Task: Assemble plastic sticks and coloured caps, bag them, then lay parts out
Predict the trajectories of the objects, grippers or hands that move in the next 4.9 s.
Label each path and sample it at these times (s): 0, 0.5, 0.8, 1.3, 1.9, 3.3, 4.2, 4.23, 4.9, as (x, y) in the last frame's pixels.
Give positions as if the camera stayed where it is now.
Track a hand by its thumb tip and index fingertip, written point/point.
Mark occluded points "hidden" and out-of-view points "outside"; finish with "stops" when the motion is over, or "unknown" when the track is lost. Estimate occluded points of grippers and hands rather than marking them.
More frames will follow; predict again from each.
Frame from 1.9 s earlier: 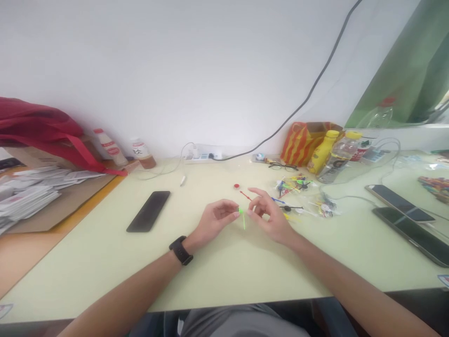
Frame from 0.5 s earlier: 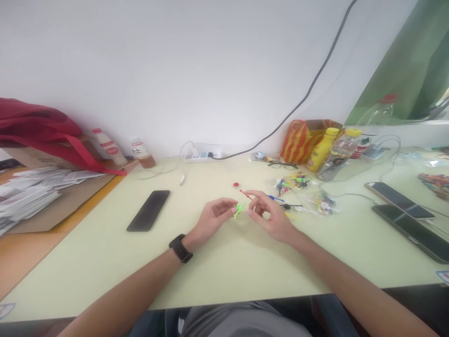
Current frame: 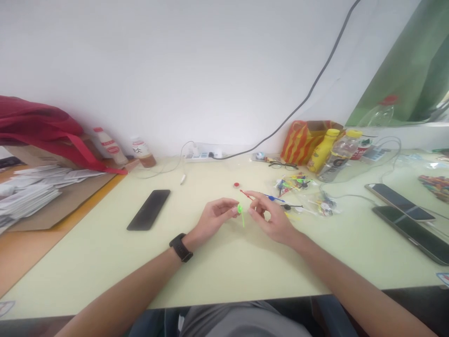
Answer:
right hand: (251, 211)/(245, 194) (250, 210)/(266, 222) (244, 218)/(248, 215) (247, 216)/(245, 202) (244, 217)/(253, 221) (244, 217)/(247, 216) (247, 214)/(262, 223) (245, 215)/(259, 222) (249, 213)/(247, 203)

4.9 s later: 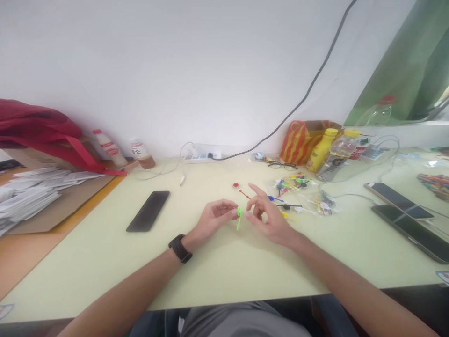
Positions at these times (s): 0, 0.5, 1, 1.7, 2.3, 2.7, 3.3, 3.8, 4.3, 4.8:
green plastic stick with cap: (239, 213) (241, 212) (242, 212) (242, 214) (243, 222) (257, 223) (260, 223) (288, 211) stops
red plastic stick: (246, 195) (246, 195) (246, 195) (246, 195) (246, 195) (246, 195) (246, 195) (246, 195) (247, 198) (242, 217)
left hand: (239, 213)/(239, 209) (239, 213)/(239, 210) (243, 220)/(245, 208) (243, 218)/(244, 216) (243, 222)/(246, 217) (239, 217)/(240, 213) (239, 220)/(241, 216) (240, 221)/(242, 218) (239, 220)/(240, 207) (236, 217)/(241, 211)
right hand: (248, 214)/(247, 204) (243, 218)/(248, 215) (243, 217)/(240, 205) (244, 216)/(244, 214) (247, 226)/(244, 228) (261, 224)/(260, 225) (266, 225)/(264, 228) (294, 212)/(290, 214) (256, 220)/(248, 216) (248, 217)/(242, 222)

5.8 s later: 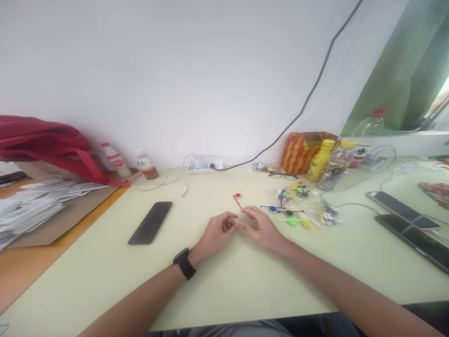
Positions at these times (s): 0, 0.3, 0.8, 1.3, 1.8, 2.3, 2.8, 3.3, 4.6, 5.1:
red plastic stick: (240, 207) (239, 201) (237, 207) (244, 203) (249, 197) (247, 198) (244, 216) (249, 219) (244, 220) (242, 223)
red round cap: (238, 195) (238, 195) (238, 195) (238, 195) (238, 195) (237, 195) (232, 218) (235, 224) (237, 220) (238, 224)
left hand: (240, 225)/(241, 220) (240, 225)/(241, 224) (230, 219)/(229, 205) (232, 223)/(230, 203) (232, 224)/(235, 211) (233, 224)/(235, 210) (236, 222)/(236, 211) (242, 228)/(241, 225) (242, 226)/(242, 220) (242, 228)/(244, 224)
right hand: (242, 225)/(238, 215) (242, 223)/(238, 212) (247, 227)/(243, 218) (249, 218)/(247, 214) (253, 211)/(250, 203) (252, 214)/(249, 208) (257, 214)/(258, 225) (263, 209)/(262, 219) (250, 220)/(248, 220) (248, 222)/(244, 221)

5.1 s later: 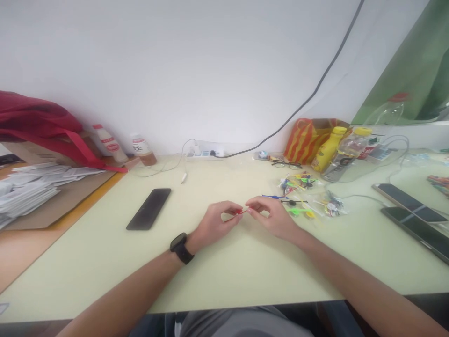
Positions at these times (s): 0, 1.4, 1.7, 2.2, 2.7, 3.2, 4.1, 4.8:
left hand: (242, 216)/(244, 213) (241, 213)/(239, 208) (241, 214)/(240, 209) (241, 213)/(240, 208) (242, 213)/(241, 208) (240, 209)/(239, 206) (242, 212)/(241, 208) (235, 206)/(235, 199)
right hand: (249, 211)/(245, 209) (257, 198)/(268, 218) (245, 213)/(249, 208) (253, 208)/(251, 198) (245, 215)/(248, 211) (251, 208)/(252, 216) (245, 213)/(251, 213) (261, 200)/(262, 198)

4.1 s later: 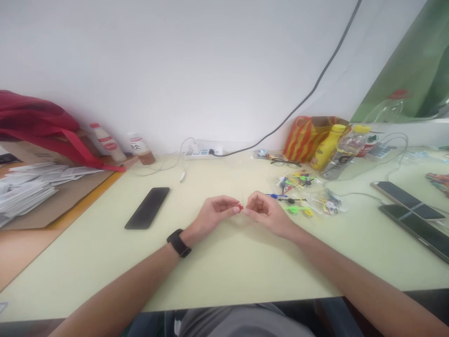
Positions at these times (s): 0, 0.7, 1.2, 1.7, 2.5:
green plastic stick with cap: (294, 210) (294, 209) (293, 209) (281, 212) (271, 217)
red plastic stick: (243, 208) (245, 213) (249, 215) (251, 217) (245, 222)
blue plastic stick with cap: (274, 196) (274, 196) (274, 196) (260, 193) (252, 198)
black plastic stick with cap: (290, 201) hidden hidden (276, 205) (265, 205)
left hand: (240, 211)/(239, 206) (234, 205)/(234, 197) (243, 222)/(252, 218) (245, 227)/(252, 220) (240, 219)/(248, 223)
right hand: (243, 212)/(250, 212) (259, 198)/(261, 197) (291, 214)/(282, 200) (278, 215)/(270, 197) (263, 220)/(258, 198)

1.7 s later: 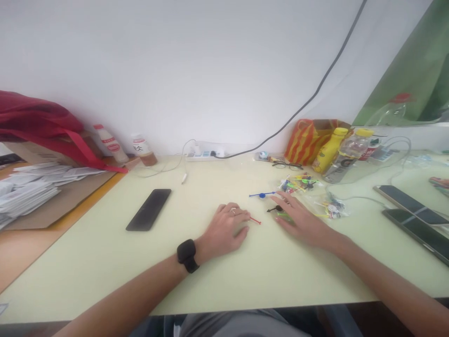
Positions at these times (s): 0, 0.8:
green plastic stick with cap: (283, 215) (273, 220)
blue plastic stick with cap: (262, 196) (255, 201)
black plastic stick with cap: (279, 208) (267, 208)
left hand: (247, 229)/(254, 223) (242, 221)/(250, 226)
right hand: (280, 218)/(272, 200) (265, 223)/(260, 201)

